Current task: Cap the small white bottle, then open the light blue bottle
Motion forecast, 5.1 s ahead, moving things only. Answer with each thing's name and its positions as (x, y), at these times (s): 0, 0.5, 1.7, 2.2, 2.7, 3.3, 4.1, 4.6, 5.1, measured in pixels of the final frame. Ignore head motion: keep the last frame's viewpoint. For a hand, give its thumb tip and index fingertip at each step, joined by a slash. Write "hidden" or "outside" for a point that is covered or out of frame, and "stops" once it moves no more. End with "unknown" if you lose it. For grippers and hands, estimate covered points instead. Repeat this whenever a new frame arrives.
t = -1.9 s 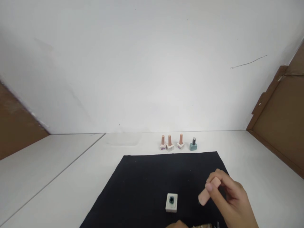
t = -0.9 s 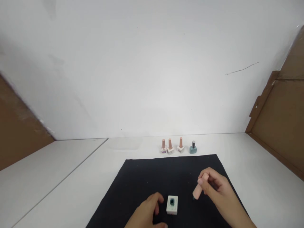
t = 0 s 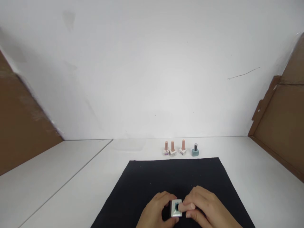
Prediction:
small white nail polish bottle: (176, 208) (175, 208) hidden (170, 211) (168, 212) (176, 217) (174, 206) (176, 208) (176, 210)
pink brush cap: (186, 206) (189, 199) (188, 207) (187, 203) (187, 202) (192, 210) (207, 192) (208, 204) (200, 193)
left hand: (171, 220)/(177, 204) (179, 214)/(181, 205) unknown
right hand: (187, 206)/(187, 219) (202, 196)/(188, 204) (191, 201)/(185, 202) (188, 210)/(180, 203) (192, 197)/(184, 199) (194, 199)/(188, 214) (213, 191)/(202, 188) (214, 198)/(207, 200) (206, 189)/(196, 200)

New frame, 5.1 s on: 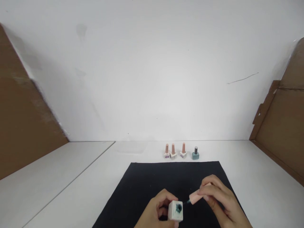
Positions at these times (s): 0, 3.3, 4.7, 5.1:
small white nail polish bottle: (175, 211) (209, 158) (207, 156) (207, 156)
pink brush cap: (199, 194) (210, 151) (208, 149) (208, 149)
silver brush cap: (196, 149) (196, 149) (184, 205) (186, 205)
right hand: (205, 191)/(195, 202) (205, 149)/(205, 145) (191, 201)/(184, 199) unknown

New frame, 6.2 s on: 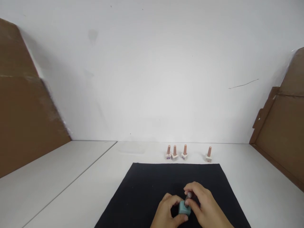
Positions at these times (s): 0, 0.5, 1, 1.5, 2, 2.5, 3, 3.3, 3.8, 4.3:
silver brush cap: (189, 198) (190, 196) (192, 193) (193, 192) (192, 195) (194, 192) (191, 198) (193, 198) (193, 196) (193, 195)
left hand: (182, 219)/(184, 210) (186, 219)/(182, 211) stops
right hand: (192, 200)/(183, 195) (194, 196)/(184, 191) (195, 193)/(188, 188) (197, 190)/(190, 184) (195, 195)/(187, 190) (198, 191)/(191, 186) (195, 198)/(187, 193) (197, 197)/(189, 193) (197, 197)/(189, 193) (197, 194)/(191, 191)

